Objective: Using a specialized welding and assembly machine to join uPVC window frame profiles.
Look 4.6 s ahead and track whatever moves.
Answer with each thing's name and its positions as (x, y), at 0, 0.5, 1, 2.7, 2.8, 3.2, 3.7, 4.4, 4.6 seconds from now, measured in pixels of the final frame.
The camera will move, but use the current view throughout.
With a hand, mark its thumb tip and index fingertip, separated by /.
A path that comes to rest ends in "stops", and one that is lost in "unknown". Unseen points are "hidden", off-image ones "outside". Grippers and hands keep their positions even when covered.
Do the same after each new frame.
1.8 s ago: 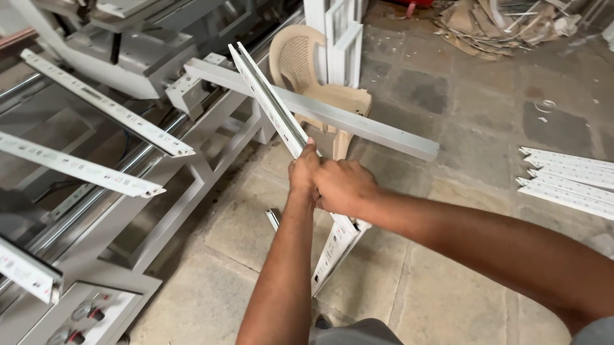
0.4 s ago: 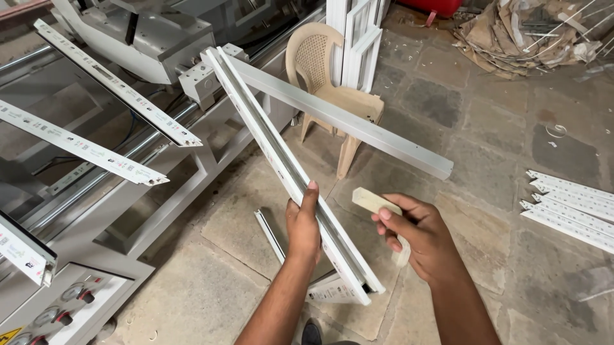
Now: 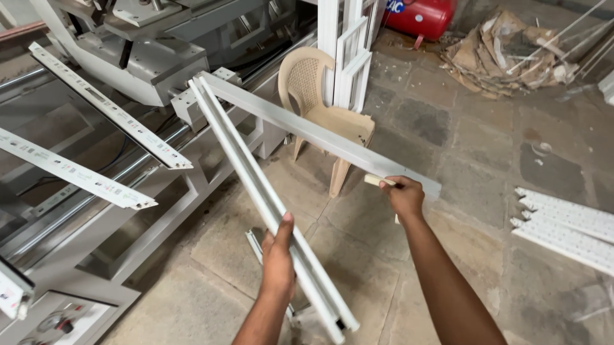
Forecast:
white uPVC channel profile: (269, 206) (246, 176) (244, 194) (282, 230) (275, 241) (291, 272) (328, 295) (343, 314) (344, 320)
small cream insert block: (378, 181) (390, 156) (383, 168) stops
small cream insert block: (397, 218) hidden hidden hidden (423, 324) (365, 321) (384, 269) (354, 281) (353, 297)
left hand: (286, 217)/(292, 227) (272, 200)/(280, 213) (271, 205)/(279, 219) (243, 180)/(239, 173) (240, 194)/(237, 188) (277, 234)/(276, 232) (324, 258)/(292, 226) (341, 305)/(326, 253) (337, 309)/(328, 267)
right hand: (380, 184)/(384, 181) (392, 164)/(400, 156) (321, 261)/(318, 247) unknown

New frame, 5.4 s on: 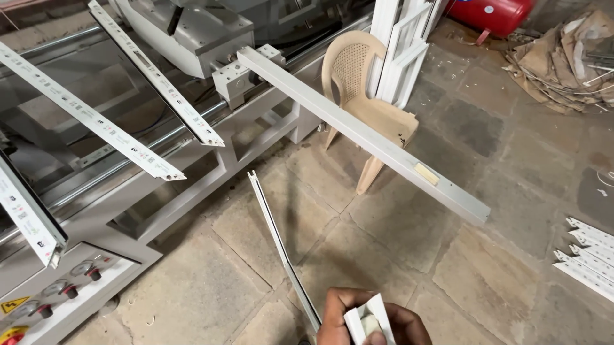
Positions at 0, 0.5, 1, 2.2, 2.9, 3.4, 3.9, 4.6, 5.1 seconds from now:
white uPVC channel profile: (372, 334) (376, 328) (368, 320) (298, 203) (261, 210) (273, 214) (292, 200) (301, 194) (290, 214)
small cream insert block: (371, 327) (375, 326) (362, 301) (230, 95) (234, 120) (263, 130) (259, 122) (265, 113) (235, 117)
small cream insert block: hidden hidden hidden outside (401, 332) (412, 342) outside (506, 279) (472, 180)
left hand: (382, 323)/(368, 301) (380, 316)/(364, 294) (363, 308)/(356, 276) (317, 191)/(305, 193) (344, 266)/(326, 254) (390, 314)/(378, 322) (392, 295)/(383, 306) (411, 289)/(400, 289) unknown
right hand: (375, 328)/(383, 312) (385, 335)/(381, 314) (371, 319)/(366, 293) (402, 281)/(382, 276) outside/(354, 331) (380, 344)/(360, 332) outside (460, 301)/(457, 292) (449, 196)/(453, 189)

